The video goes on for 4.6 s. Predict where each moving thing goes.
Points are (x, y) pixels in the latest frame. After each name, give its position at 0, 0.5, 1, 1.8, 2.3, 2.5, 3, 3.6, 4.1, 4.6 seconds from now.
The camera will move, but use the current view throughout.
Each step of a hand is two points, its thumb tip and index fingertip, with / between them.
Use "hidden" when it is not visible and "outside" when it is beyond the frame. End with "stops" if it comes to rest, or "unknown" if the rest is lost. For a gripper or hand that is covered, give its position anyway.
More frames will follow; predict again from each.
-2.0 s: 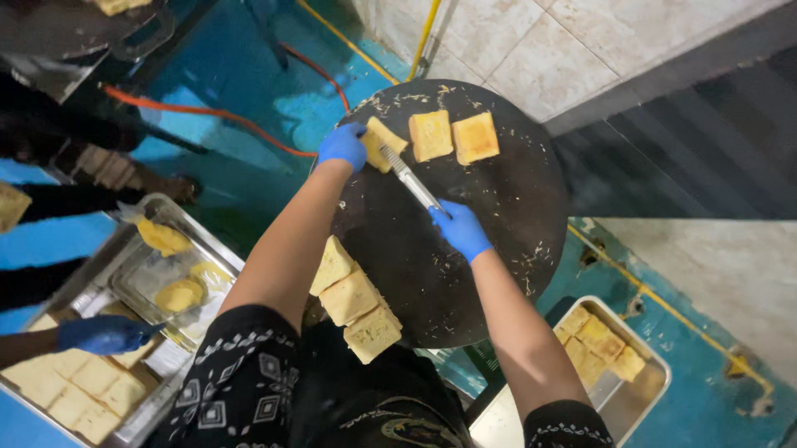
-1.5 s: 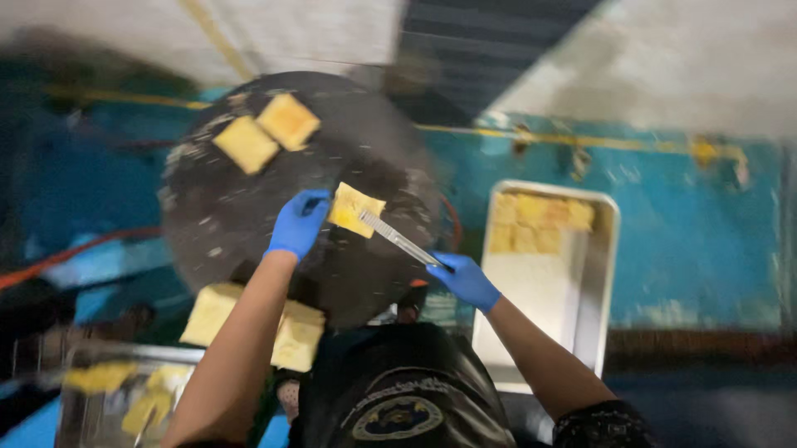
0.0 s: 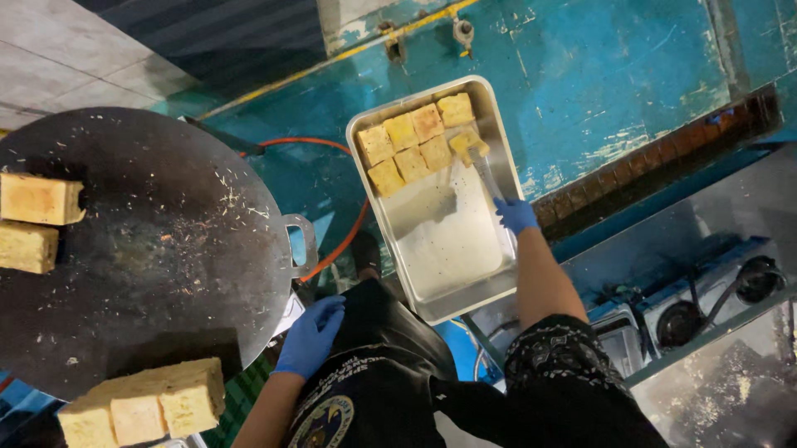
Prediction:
metal tongs: (489, 182) (487, 205) (487, 165) (423, 149) (122, 173) (91, 182) (165, 174) (428, 233) (425, 265) (411, 256)
toasted bread stack: (468, 147) (469, 151) (464, 138) (459, 134) stops
browned toasted bread stack: (40, 199) (40, 199) (40, 199) (40, 199) (40, 199) (15, 183) (83, 170) (394, 193) (407, 231) (395, 207)
left hand: (341, 315)/(341, 300) (340, 312)/(343, 296) (341, 316)/(343, 301) (326, 306)/(324, 292) (285, 312)/(282, 297) (269, 318)/(265, 304) (282, 308)/(280, 293) (337, 305)/(340, 292) (345, 320)/(347, 306) (344, 313)/(346, 300)
right hand: (485, 190)/(490, 194) (483, 203)/(477, 216) (479, 174)/(491, 179) (420, 174)/(417, 180) (155, 182)/(186, 182) (116, 193)/(149, 194) (195, 189)/(209, 186) (441, 268)/(445, 256) (425, 280)/(432, 279) (412, 272)/(416, 279)

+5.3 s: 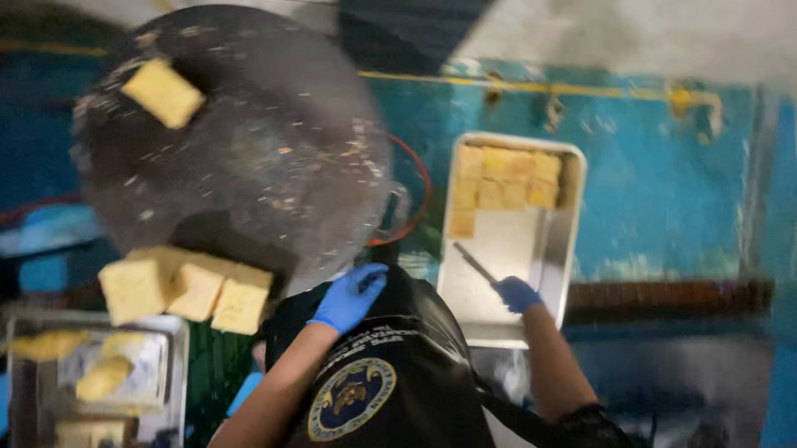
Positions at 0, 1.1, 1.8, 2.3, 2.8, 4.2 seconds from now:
metal tongs: (477, 265) (196, 108) (405, 210) (493, 294) (487, 284) (484, 207)
toasted bread stack: (163, 93) (143, 58) (373, 160) (497, 255) (482, 222) (482, 222)
left hand: (382, 283)/(384, 269) (318, 270)/(319, 256) (362, 281)/(365, 271) (390, 299)/(393, 288) (402, 301)/(402, 290) (383, 294)/(383, 279)
right hand: (485, 276)/(495, 287) (207, 131)/(219, 138) (424, 249)/(429, 235) (493, 311)/(501, 307) (485, 298)/(494, 294) (463, 217)/(478, 212)

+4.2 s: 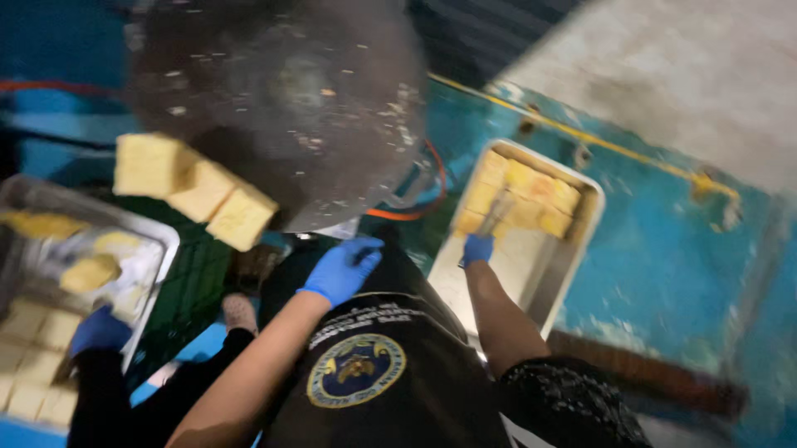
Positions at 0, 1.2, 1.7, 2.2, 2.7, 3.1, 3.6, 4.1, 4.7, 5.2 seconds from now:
metal tongs: (494, 214) (474, 188) stops
buttered bread stack: (242, 218) (249, 214) (247, 222) (259, 221) (315, 179) (316, 144) stops
buttered bread stack: hidden hidden hidden hidden (247, 207) (247, 207) (247, 207) (261, 209) (389, 150) (379, 117)
left hand: (377, 257)/(380, 243) (254, 244)/(247, 230) (252, 242)/(256, 232) (261, 245)/(259, 234) (314, 197)/(305, 188) (290, 225)/(294, 225) (247, 220)/(242, 210) (264, 222)/(265, 208) (379, 169)/(379, 154) (324, 208)/(333, 201)
right hand: (471, 217)/(487, 218) (285, 223)/(286, 203) (277, 231)/(272, 202) (280, 219)/(280, 201) (335, 182)/(337, 170) (335, 181)/(340, 170) (297, 168)/(297, 161) (279, 203)/(282, 192) (404, 144)/(399, 135) (370, 108)/(378, 93)

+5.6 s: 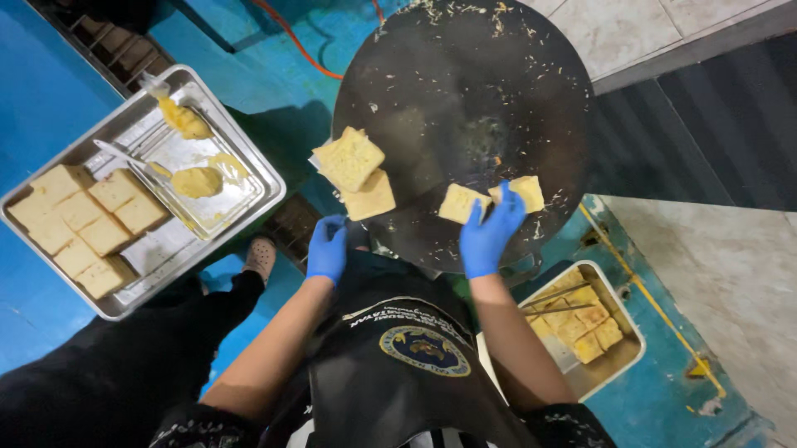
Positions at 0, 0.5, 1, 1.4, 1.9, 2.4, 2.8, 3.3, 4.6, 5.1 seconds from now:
pale bread stack: (370, 195) (367, 198) (484, 194) (555, 152) stops
pale bread stack: hidden hidden (370, 194) (370, 194) (370, 194) (370, 194) (379, 210) (527, 120) (545, 86) (545, 86)
left hand: (346, 223)/(345, 213) (348, 215)/(348, 205) (416, 253)/(418, 236) (413, 269)/(418, 259) (388, 262)/(394, 254) (357, 203)/(349, 191) (371, 225)/(368, 211) (442, 231)/(439, 209) (349, 215)/(333, 196) (345, 209)/(329, 179)
right hand: (478, 202)/(505, 183) (377, 216)/(393, 196) (491, 202)/(497, 187) (561, 141)/(573, 126) (567, 137)/(571, 143) (392, 202)/(398, 178) (394, 222)/(402, 206) (535, 121)/(554, 104) (407, 153)/(402, 136) (378, 175)/(385, 162)

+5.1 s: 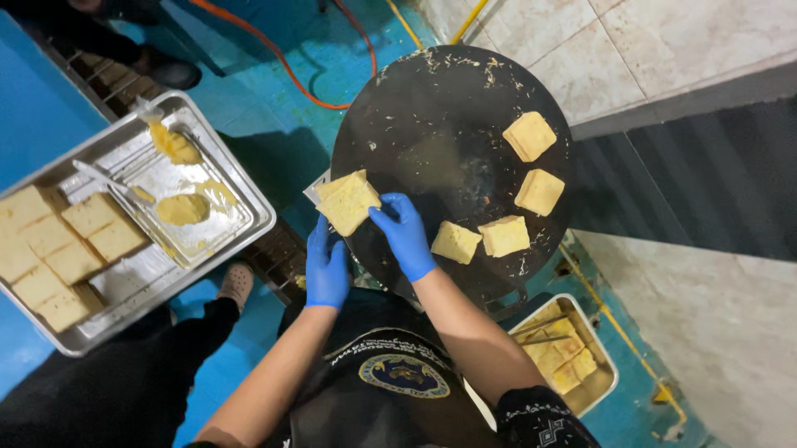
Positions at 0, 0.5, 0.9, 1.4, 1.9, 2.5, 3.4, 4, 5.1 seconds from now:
buttered bread stack: (349, 203) (440, 157) (494, 114) (489, 107) stops
buttered bread stack: hidden (343, 198) (343, 198) (343, 198) (344, 196) (349, 196) (446, 115) (430, 103) (430, 103)
buttered bread stack: hidden hidden hidden hidden hidden hidden (350, 194) (350, 190) (384, 183)
left hand: (340, 244)/(325, 214) (393, 236)/(386, 197) (357, 254)/(351, 228) (322, 226)/(310, 205) (328, 222)/(324, 202) (338, 215)/(329, 204) (349, 233)/(343, 217) (353, 203)/(333, 190) (370, 186)/(370, 169)
right hand: (374, 212)/(380, 199) (462, 169)/(465, 154) (484, 120)/(512, 105) (442, 148)/(452, 140) (361, 218)/(367, 204) (364, 212)/(368, 199) (454, 116)/(458, 100) (377, 191)/(377, 178) (383, 197)/(380, 188)

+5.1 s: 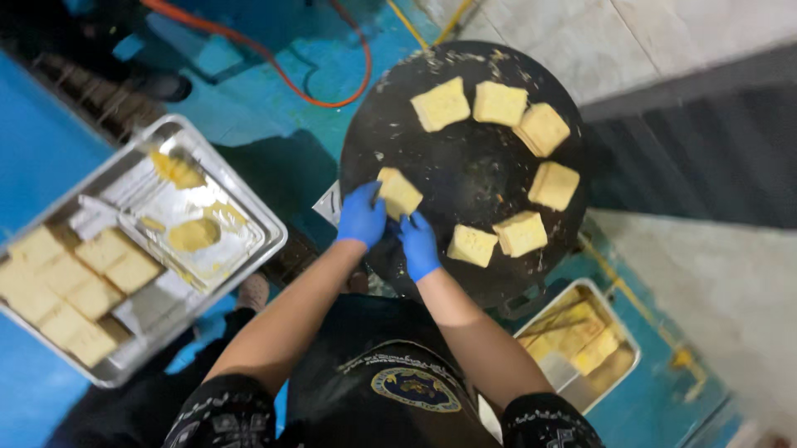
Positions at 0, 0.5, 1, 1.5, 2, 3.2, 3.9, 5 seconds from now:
buttered bread stack: (472, 245) (472, 245) (472, 245) (472, 245) (472, 245) (472, 245) (472, 245) (406, 193)
buttered bread stack: (397, 193) (409, 149) (391, 160) hidden hidden (388, 135) stops
left hand: (383, 196)/(381, 178) (398, 180)/(405, 114) (377, 174)/(396, 141) (470, 296)/(484, 278) (483, 319)/(491, 306) (470, 374)/(474, 361) (385, 281)/(379, 263) (397, 234)/(397, 217)
right hand: (397, 206)/(392, 196) (391, 254)/(396, 235) (451, 364)/(464, 351) (477, 391)/(496, 386) (497, 389)/(516, 385) (508, 398)/(520, 386) (481, 302)/(485, 282) (402, 196)/(436, 167)

